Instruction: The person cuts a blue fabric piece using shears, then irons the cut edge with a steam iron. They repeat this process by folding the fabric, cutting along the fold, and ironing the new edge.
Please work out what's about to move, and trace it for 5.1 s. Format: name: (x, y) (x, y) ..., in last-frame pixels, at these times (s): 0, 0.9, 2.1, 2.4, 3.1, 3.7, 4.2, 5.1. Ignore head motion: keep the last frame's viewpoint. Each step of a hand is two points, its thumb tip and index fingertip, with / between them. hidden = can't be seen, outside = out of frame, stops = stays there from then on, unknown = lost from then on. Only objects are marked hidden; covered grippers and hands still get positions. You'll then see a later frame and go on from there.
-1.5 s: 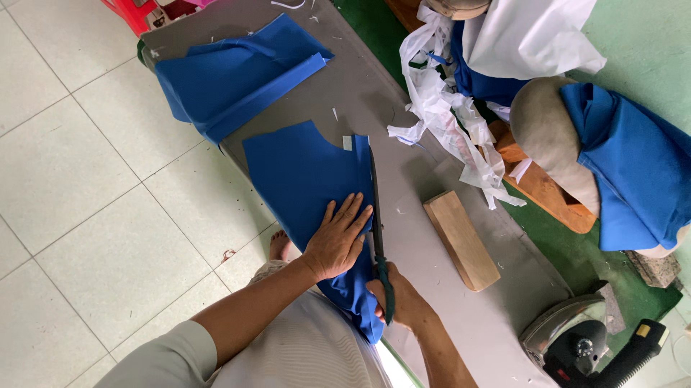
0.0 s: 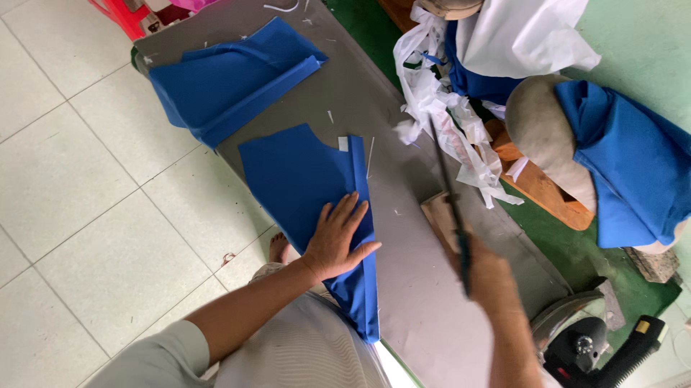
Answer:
large tailor's shears: (456, 213) (494, 196) (503, 202) stops
long blue fabric piece with folded edge: (318, 210) (334, 208) (330, 213) (402, 180) (366, 304) (354, 240) stops
left hand: (375, 239)/(368, 203) (333, 68)/(325, 43) (364, 255)/(351, 259) (356, 187)/(354, 180) (266, 232)/(257, 228) (321, 131)/(327, 121) (269, 167)/(280, 146) (401, 262)/(399, 262)
right hand: (454, 255)/(462, 244) (503, 240)/(519, 213) (361, 193)/(365, 193) (507, 213)/(512, 195) outside (442, 318)/(449, 311) (449, 321)/(455, 316) (447, 322)/(444, 323)

